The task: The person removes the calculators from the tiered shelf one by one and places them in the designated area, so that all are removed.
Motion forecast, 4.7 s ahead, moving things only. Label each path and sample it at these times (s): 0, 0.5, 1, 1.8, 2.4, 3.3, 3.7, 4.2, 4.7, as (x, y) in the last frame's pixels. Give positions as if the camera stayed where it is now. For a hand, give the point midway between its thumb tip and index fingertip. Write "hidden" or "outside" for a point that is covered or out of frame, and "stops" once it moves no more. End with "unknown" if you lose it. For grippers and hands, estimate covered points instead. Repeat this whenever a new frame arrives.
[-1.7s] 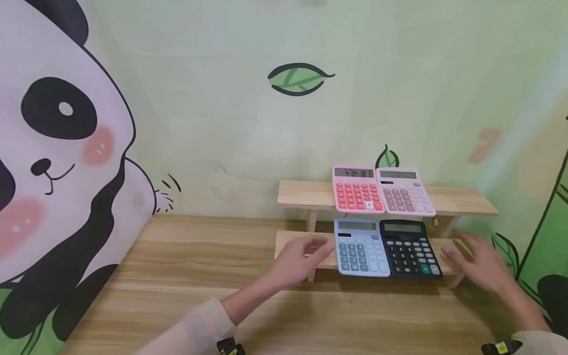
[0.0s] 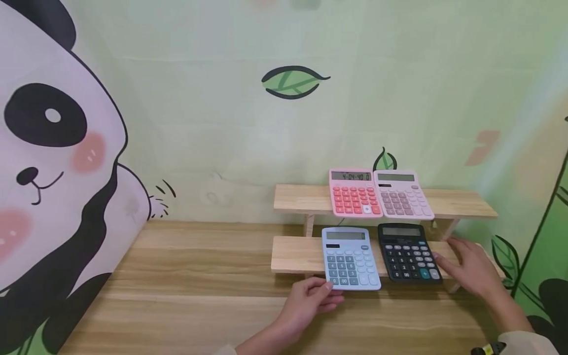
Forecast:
light blue calculator: (351, 258) (352, 257) (348, 263) (346, 268) (333, 269) (220, 223) (190, 223) (181, 233) (179, 238)
left hand: (327, 275) (328, 268) (328, 273) (329, 268) (316, 266) (213, 227) (187, 225) (180, 232) (176, 237)

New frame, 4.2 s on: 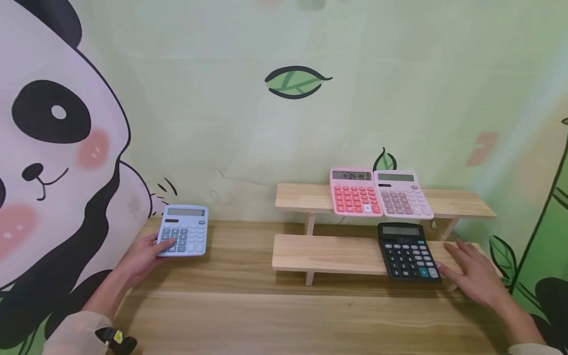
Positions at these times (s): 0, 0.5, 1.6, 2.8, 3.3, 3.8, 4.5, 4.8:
light blue calculator: (183, 231) (181, 236) (178, 238) stops
left hand: (181, 230) (177, 235) (168, 236) (162, 238) (165, 225) (226, 204) (309, 203) (327, 212)

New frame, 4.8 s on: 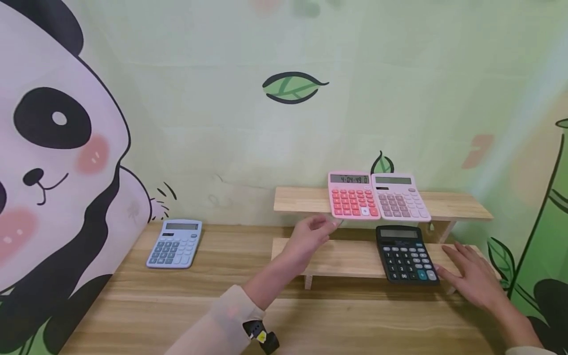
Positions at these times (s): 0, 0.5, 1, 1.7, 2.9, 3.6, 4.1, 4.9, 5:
pink calculator with coral keys: (353, 195) (353, 195) (354, 195) (351, 198) (346, 207) (346, 207) (325, 205) (249, 191) (240, 191)
left hand: (325, 215) (334, 217) (334, 214) (333, 213) (332, 218) (331, 214) (309, 212) (239, 200) (232, 200)

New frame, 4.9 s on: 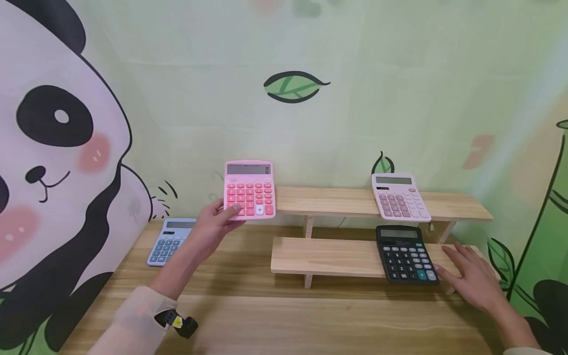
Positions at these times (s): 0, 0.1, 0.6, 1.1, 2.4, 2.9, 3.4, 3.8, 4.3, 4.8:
pink calculator with coral keys: (249, 190) (240, 191) (222, 207) (223, 234) (223, 242) stops
left hand: (240, 199) (233, 199) (215, 213) (216, 236) (211, 245) (209, 246) (207, 249) (216, 238) (267, 228) (324, 217)

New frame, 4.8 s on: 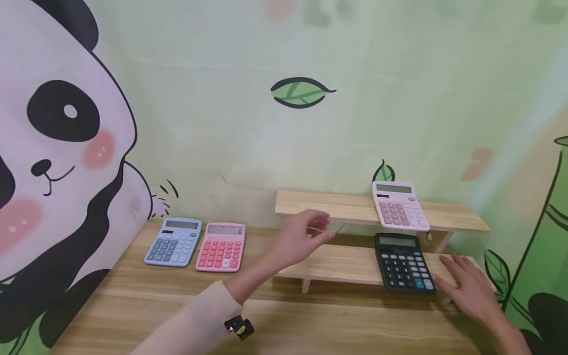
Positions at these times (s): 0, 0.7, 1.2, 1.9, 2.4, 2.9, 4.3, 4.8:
pale pink calculator with mauve keys: (400, 206) (400, 206) (400, 206) (395, 209) (380, 208) (378, 210) (377, 218) (374, 220)
left hand: (325, 221) (365, 220) (375, 221) (373, 223) (359, 223) (356, 224) stops

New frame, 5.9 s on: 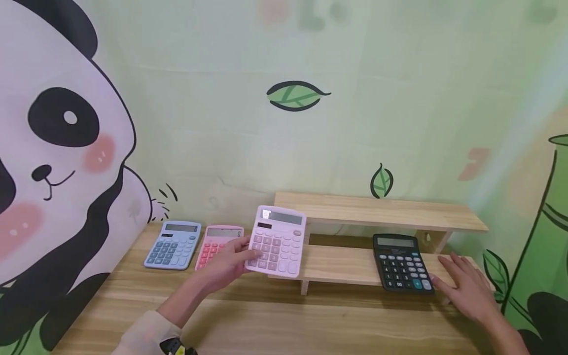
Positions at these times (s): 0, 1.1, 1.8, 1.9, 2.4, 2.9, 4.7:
pale pink calculator with mauve keys: (277, 242) (174, 246) (151, 265) (150, 268) (150, 277) (150, 282) (152, 283)
left hand: (263, 240) (167, 245) (143, 261) (141, 264) (141, 273) (141, 277) unknown

